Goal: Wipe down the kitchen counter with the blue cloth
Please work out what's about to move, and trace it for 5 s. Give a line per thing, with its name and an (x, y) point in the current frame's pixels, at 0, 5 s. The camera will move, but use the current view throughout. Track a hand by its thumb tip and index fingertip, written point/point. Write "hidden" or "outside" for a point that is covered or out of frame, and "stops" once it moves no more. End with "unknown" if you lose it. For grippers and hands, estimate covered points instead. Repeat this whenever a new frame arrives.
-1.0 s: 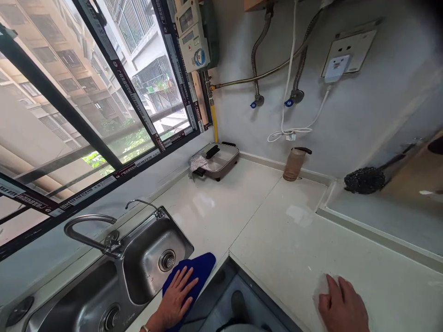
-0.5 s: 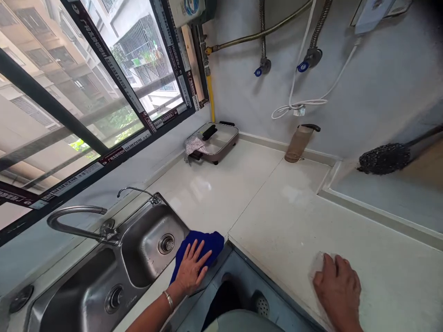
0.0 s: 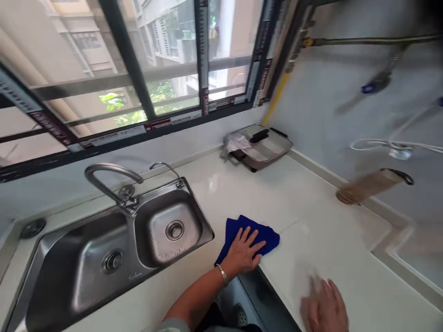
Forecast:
blue cloth: (248, 240) outside
right hand: (315, 301)/(325, 281) outside

